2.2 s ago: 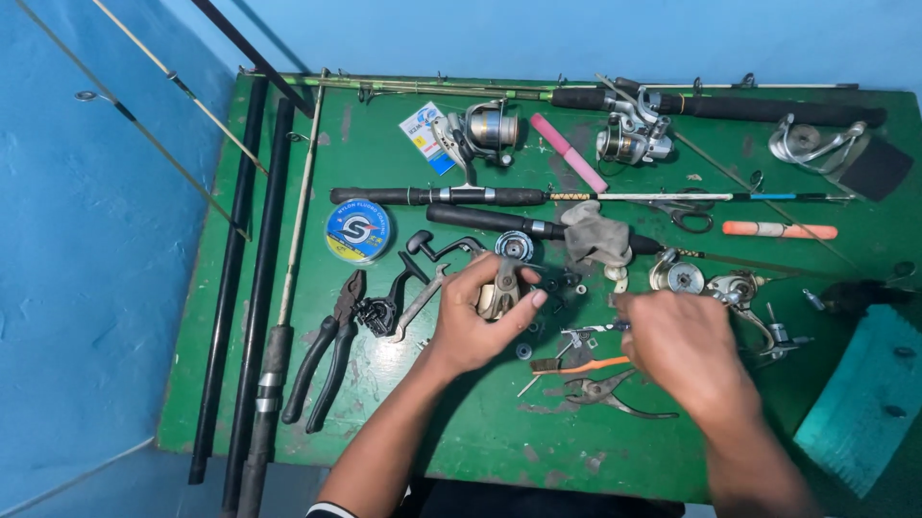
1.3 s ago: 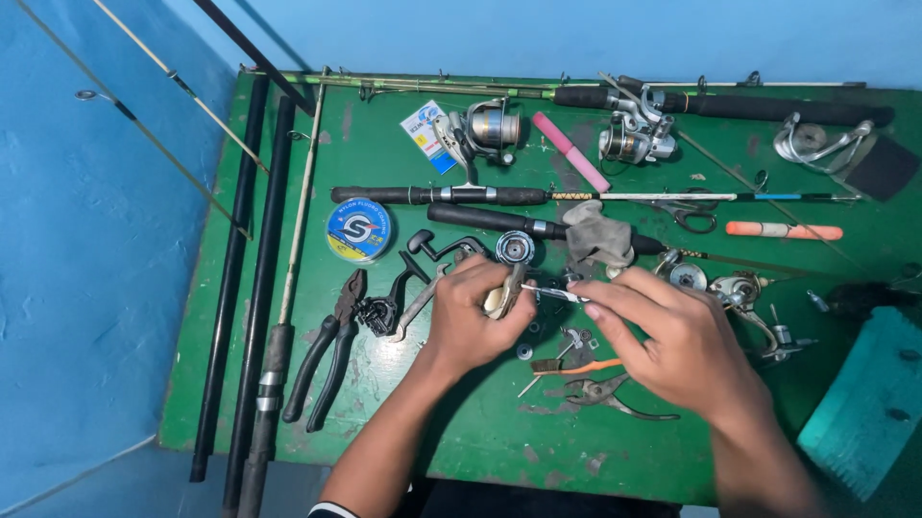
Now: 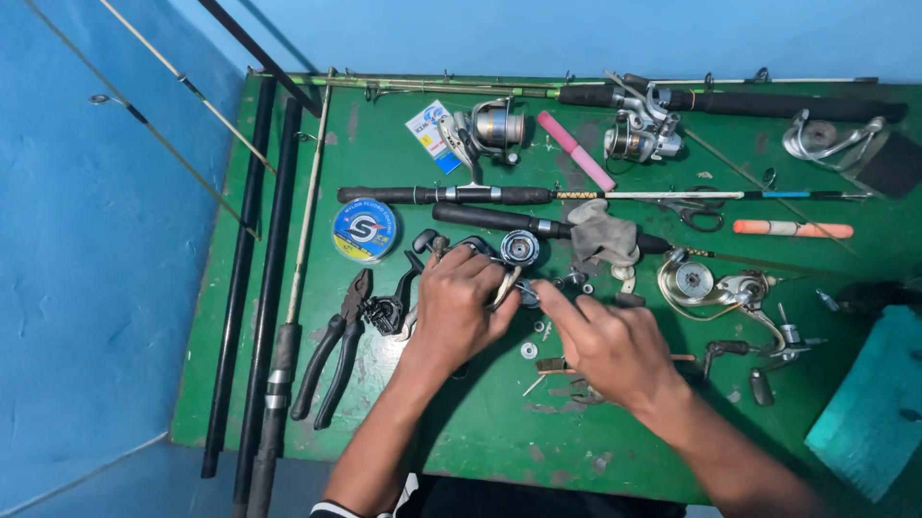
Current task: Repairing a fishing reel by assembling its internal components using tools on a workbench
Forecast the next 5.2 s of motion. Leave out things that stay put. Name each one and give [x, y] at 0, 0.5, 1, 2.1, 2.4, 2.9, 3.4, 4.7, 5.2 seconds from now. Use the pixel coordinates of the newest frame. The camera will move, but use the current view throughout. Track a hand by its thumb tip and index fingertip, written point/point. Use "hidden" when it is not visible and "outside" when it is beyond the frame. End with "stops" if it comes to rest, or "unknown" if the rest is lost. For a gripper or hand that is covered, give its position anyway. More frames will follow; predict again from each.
gold fishing reel rotor with bail arm: [494, 282] [500, 283] [498, 281] [503, 289] [549, 287] [526, 287] [498, 278] [483, 265] [480, 264]
small metal screwdriver: [547, 299] [550, 294] [553, 287] [585, 310] [618, 287] [601, 278] [573, 302] [545, 308] [532, 296]
left hand: [521, 286]/[498, 290] [520, 283]/[501, 291] [520, 286]/[502, 292] [475, 273]/[528, 256] [522, 266]/[551, 247] [556, 318]/[519, 246] [527, 294]/[485, 229] [519, 278]/[464, 236] [502, 273]/[461, 231]
right hand: [560, 308]/[531, 284] [548, 300]/[557, 281] [563, 285]/[553, 284] [546, 305]/[540, 265] [584, 291]/[579, 279] [582, 293]/[570, 257] [576, 319]/[553, 273] [549, 317]/[528, 309] [539, 310]/[522, 295]

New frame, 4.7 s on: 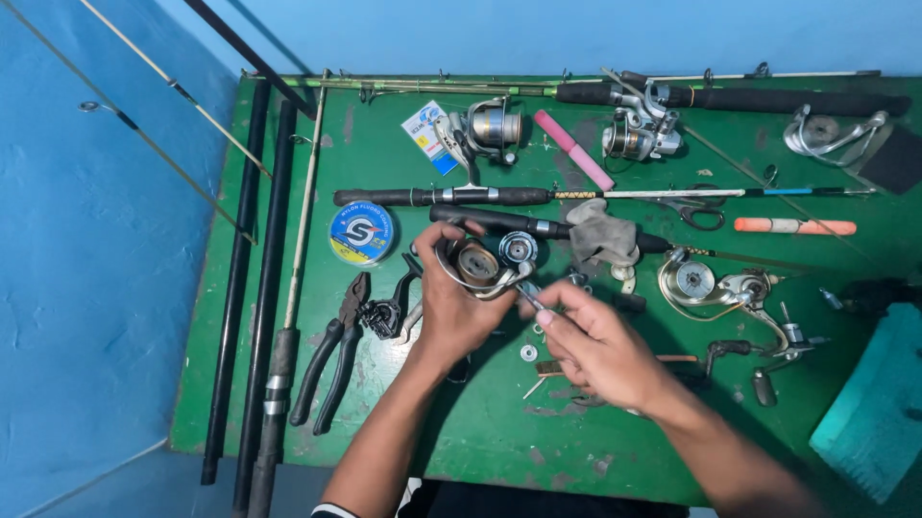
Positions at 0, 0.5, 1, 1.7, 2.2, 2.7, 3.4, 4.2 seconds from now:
gold fishing reel rotor with bail arm: [480, 268] [476, 266] [483, 265] [484, 268] [488, 271] [492, 272] stops
small metal screwdriver: [543, 309] [530, 298] [543, 291] [552, 279] [584, 291] [572, 286] [567, 285] [586, 291]
right hand: [547, 319]/[526, 311] [537, 312]/[519, 296] [549, 300]/[539, 291] [566, 282]/[552, 277] [550, 287]/[565, 256] [565, 290]/[554, 286] [571, 292]/[553, 283] [551, 287]/[555, 271]

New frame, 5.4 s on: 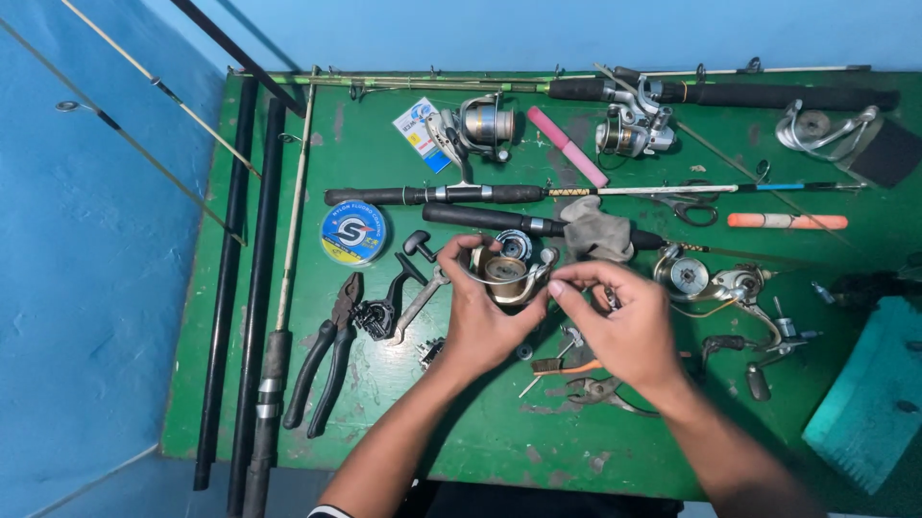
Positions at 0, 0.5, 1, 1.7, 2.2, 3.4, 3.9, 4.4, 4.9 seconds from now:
gold fishing reel rotor with bail arm: [507, 278] [514, 281] [513, 281] [507, 278] [524, 279] [529, 275] [542, 288] [504, 281] [494, 274]
small metal screwdriver: [611, 298] [617, 289] [629, 286] [630, 282] [710, 221] [702, 210] [638, 286] [624, 262] [571, 288]
left hand: [553, 296]/[483, 244] [547, 288]/[489, 265] [560, 304]/[488, 249] [562, 307]/[485, 244] [557, 319]/[512, 237] [549, 327]/[521, 228] [575, 335]/[533, 237] [544, 302]/[491, 230] [535, 301]/[474, 233]
right hand: [557, 286]/[555, 275] [565, 281]/[561, 278] [569, 280]/[576, 260] [576, 282]/[575, 265] [691, 224]/[689, 215] [685, 222]/[681, 199] [577, 279]/[572, 284] [613, 286]/[597, 235] [583, 299]/[551, 251]

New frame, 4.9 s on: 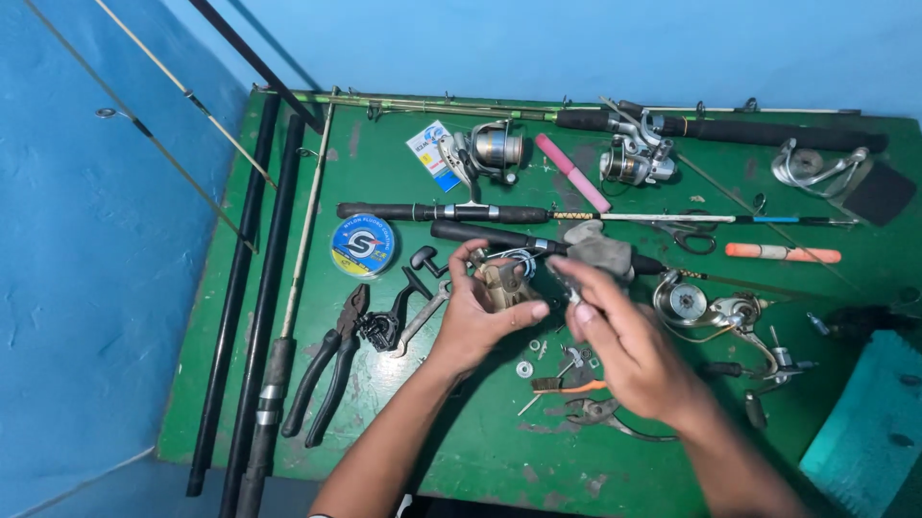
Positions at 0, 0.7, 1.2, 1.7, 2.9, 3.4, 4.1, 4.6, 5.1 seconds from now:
small metal screwdriver: [575, 298] [552, 326] [570, 339] [557, 313] [564, 297] [567, 302] [567, 304] [582, 302] [565, 297]
left hand: [539, 312]/[482, 245] [531, 296]/[470, 240] [514, 293]/[457, 252] [522, 287]/[454, 241] [523, 289]/[460, 239] [528, 295]/[465, 242] [523, 296]/[463, 236] stops
right hand: [586, 309]/[557, 263] [557, 335]/[531, 299] [566, 334]/[537, 315] [558, 312]/[542, 313] [565, 298]/[561, 289] [566, 295]/[564, 306] [568, 303]/[554, 298] [576, 303]/[567, 303] [574, 296]/[564, 301]

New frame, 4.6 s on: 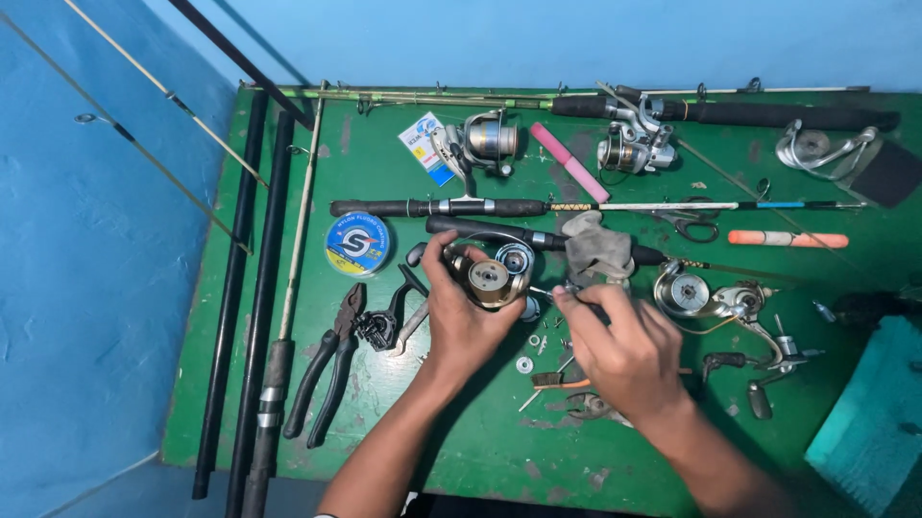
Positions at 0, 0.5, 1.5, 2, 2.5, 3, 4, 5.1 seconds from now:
gold fishing reel rotor with bail arm: [490, 279] [488, 278] [491, 282] [483, 278] [442, 261] [447, 264] [498, 281] [524, 293]
small metal screwdriver: [579, 302] [562, 297] [567, 300] [596, 301] [574, 298] [585, 287] [693, 226] [619, 307]
left hand: [521, 293]/[454, 234] [517, 291]/[451, 234] [531, 292]/[456, 235] [529, 289]/[449, 232] [487, 260]/[397, 217] [491, 264]/[405, 220] [539, 298]/[465, 229] [565, 325]/[509, 228]
right hand: [573, 303]/[564, 303] [571, 296]/[561, 301] [556, 299]/[557, 286] [566, 291]/[561, 271] [555, 285]/[553, 275] [558, 287]/[552, 288] [680, 237]/[687, 229] [560, 298]/[554, 293]

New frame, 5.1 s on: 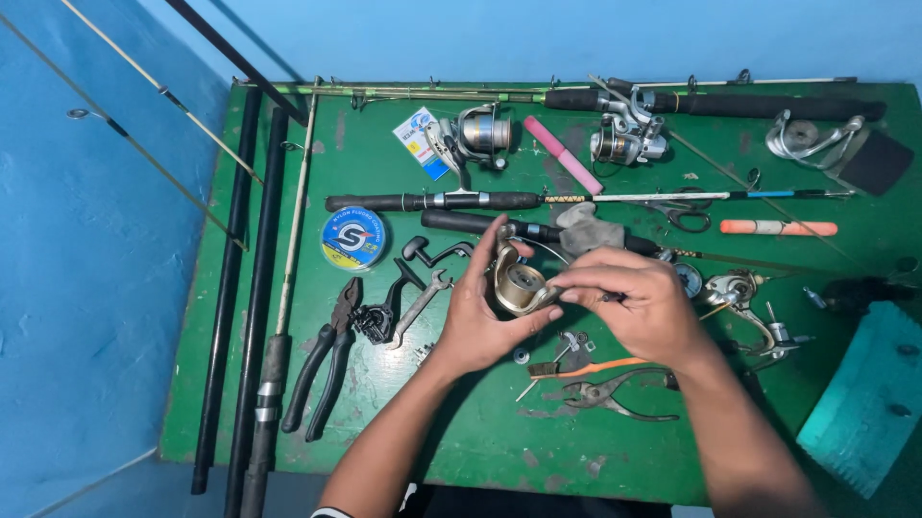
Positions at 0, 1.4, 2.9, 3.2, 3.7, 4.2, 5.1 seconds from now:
gold fishing reel rotor with bail arm: [520, 285] [520, 284] [512, 291] [527, 293] [541, 309] [554, 308] [546, 310]
small metal screwdriver: [614, 296] [581, 285] [604, 306] [632, 288] [607, 309] hidden hidden
left hand: [561, 316]/[504, 221] [539, 306]/[493, 225] [535, 300]/[490, 232] [538, 336]/[517, 250] [553, 343]/[534, 274] [549, 341]/[549, 284] [558, 325]/[561, 287]
right hand: [556, 289]/[550, 283] [533, 305]/[561, 289] [565, 333]/[582, 313] [593, 272]/[593, 233] [560, 270]/[560, 252] [557, 308]/[560, 274] [557, 328]/[579, 313]

